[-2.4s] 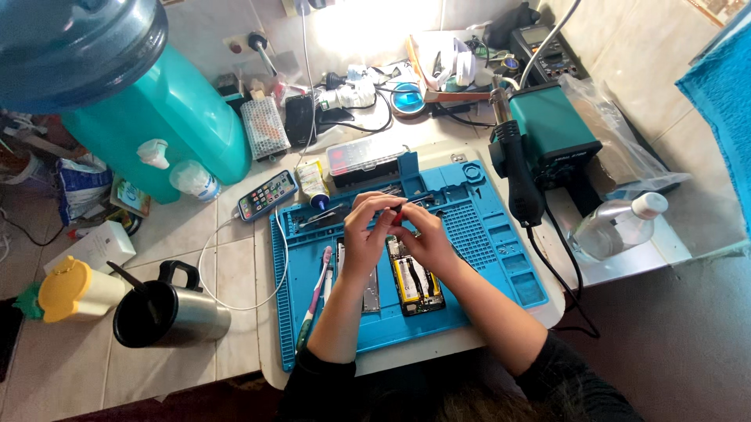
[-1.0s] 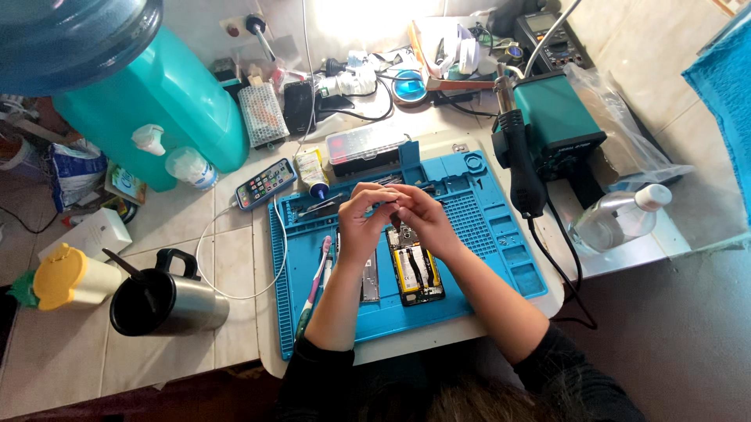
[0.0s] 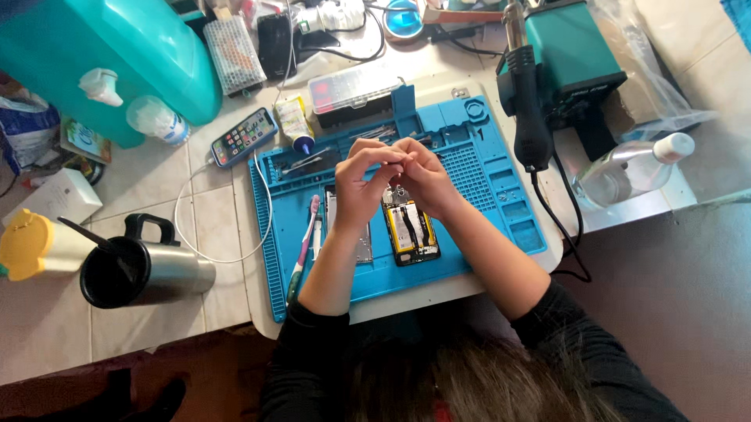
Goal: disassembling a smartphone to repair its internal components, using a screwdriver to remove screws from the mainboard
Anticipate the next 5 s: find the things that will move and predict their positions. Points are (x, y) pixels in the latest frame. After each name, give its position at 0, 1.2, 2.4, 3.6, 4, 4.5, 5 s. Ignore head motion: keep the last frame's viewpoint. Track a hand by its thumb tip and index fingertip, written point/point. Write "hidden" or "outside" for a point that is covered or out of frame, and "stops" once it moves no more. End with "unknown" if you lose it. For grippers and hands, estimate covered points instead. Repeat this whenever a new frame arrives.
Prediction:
red and black precision screwdriver: (394, 178) (387, 167) (386, 169) (392, 165) (392, 170) (391, 170) (394, 162)
left hand: (403, 165)/(400, 159) (388, 154)/(391, 149) (384, 153)/(385, 148) (409, 175)/(396, 157) (393, 156)/(394, 157) (392, 153)/(381, 148) (393, 151)/(396, 149)
right hand: (406, 154)/(393, 159) (379, 184)/(395, 124) (386, 167)/(378, 146) (398, 179)/(404, 126) (383, 184)/(391, 147) (381, 169)/(379, 148) (391, 164)/(380, 168)

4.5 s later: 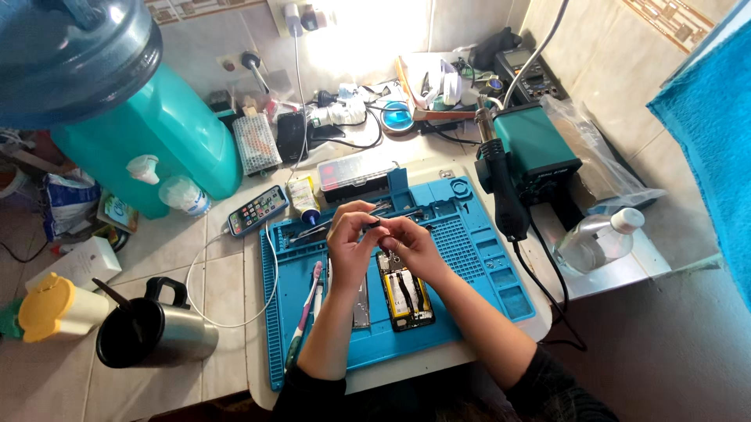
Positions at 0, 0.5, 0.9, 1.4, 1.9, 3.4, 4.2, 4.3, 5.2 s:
left hand: (383, 226)/(375, 222) (385, 224)/(387, 223) (394, 234)/(386, 226) (399, 238)/(392, 229) (403, 245)/(372, 203) (275, 218)/(307, 180) (382, 231)/(368, 218) (381, 231)/(373, 219) (379, 226)/(378, 219)
right hand: (375, 240)/(374, 221) (384, 235)/(374, 239) (385, 240)/(380, 220) (385, 234)/(374, 232) (393, 229)/(374, 233) (409, 233)/(370, 232) (376, 236)/(357, 242) (374, 234)/(359, 246) (379, 238)/(380, 207)

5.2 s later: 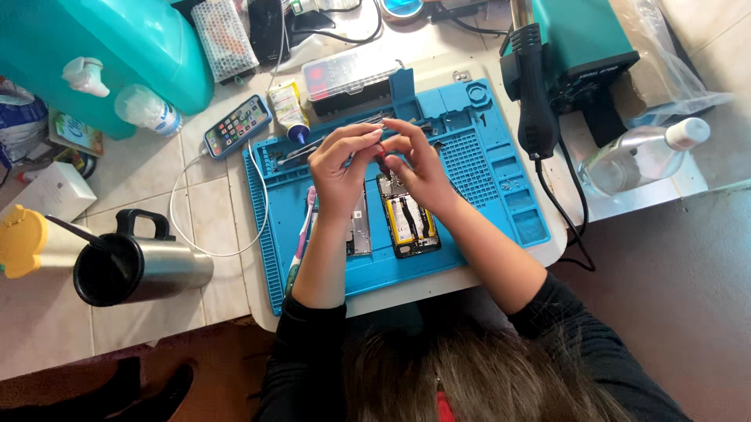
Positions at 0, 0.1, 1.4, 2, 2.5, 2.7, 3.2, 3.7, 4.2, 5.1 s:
red and black precision screwdriver: (381, 159) (381, 158) (384, 154) (386, 146) (385, 149) (382, 150) (383, 151) (388, 158) (395, 161) (385, 142)
left hand: (383, 143)/(382, 135) (384, 145)/(383, 137) (391, 144)/(388, 134) (401, 151)/(392, 126) (393, 148)/(387, 135) (391, 147)/(383, 133) (390, 162)/(387, 134) (397, 154)/(398, 144) (403, 157)/(407, 143) (394, 145)/(388, 115)
right hand: (382, 158)/(384, 119) (368, 174)/(384, 121) (371, 162)/(381, 147) (386, 153)/(385, 143) (378, 165)/(382, 154) (378, 166)/(380, 157) (381, 166)/(379, 152) (380, 164)/(385, 163) (386, 165)/(391, 163) (375, 184)/(387, 172)

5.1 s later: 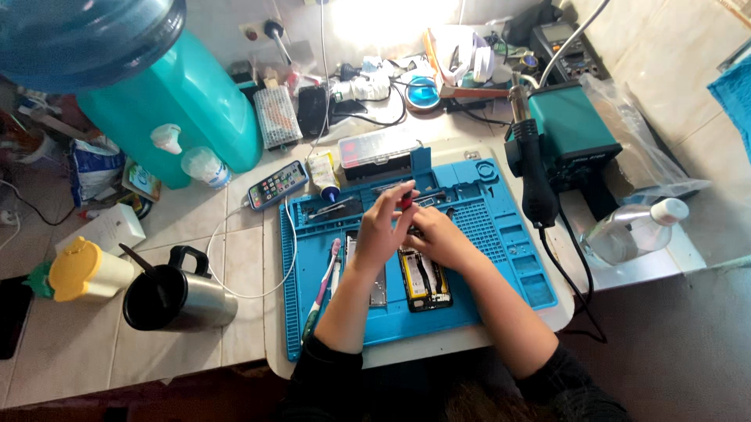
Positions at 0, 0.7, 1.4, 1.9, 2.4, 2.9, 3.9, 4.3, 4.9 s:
red and black precision screwdriver: (407, 204) (400, 202) (459, 209) (444, 215) (451, 224) (451, 224) stops
left hand: (416, 207)/(412, 182) (409, 208)/(404, 183) (402, 251)/(399, 228) (425, 290)/(397, 257) stops
right hand: (396, 240)/(407, 230) (396, 236)/(403, 228) (438, 204)/(438, 210) (414, 239)/(418, 234) (416, 245)/(417, 240) stops

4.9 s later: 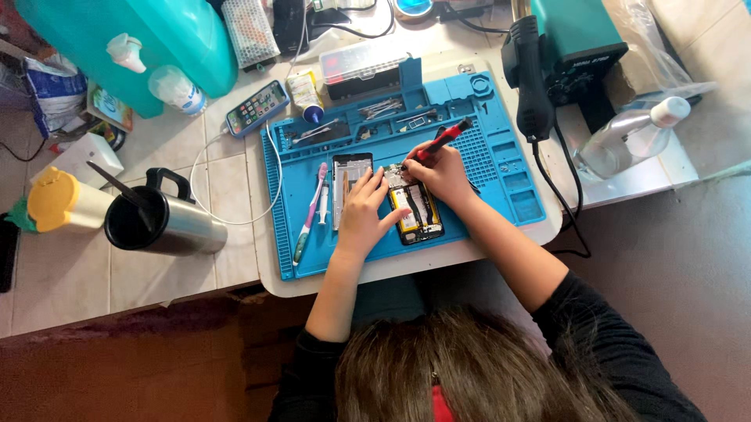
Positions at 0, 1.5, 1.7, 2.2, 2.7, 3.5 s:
red and black precision screwdriver: (437, 144) (439, 143) (438, 142) (389, 139) (387, 155) (395, 149)
left hand: (409, 210)/(388, 180) (411, 209)/(388, 180) (411, 210)/(389, 180) (400, 196)/(383, 171) (392, 130)/(391, 117) (400, 129)/(400, 111)
right hand: (404, 165)/(403, 158) (402, 162)/(403, 158) (405, 162)/(404, 157) (388, 163)/(390, 159) (386, 165)/(386, 166) (395, 165)/(388, 157)

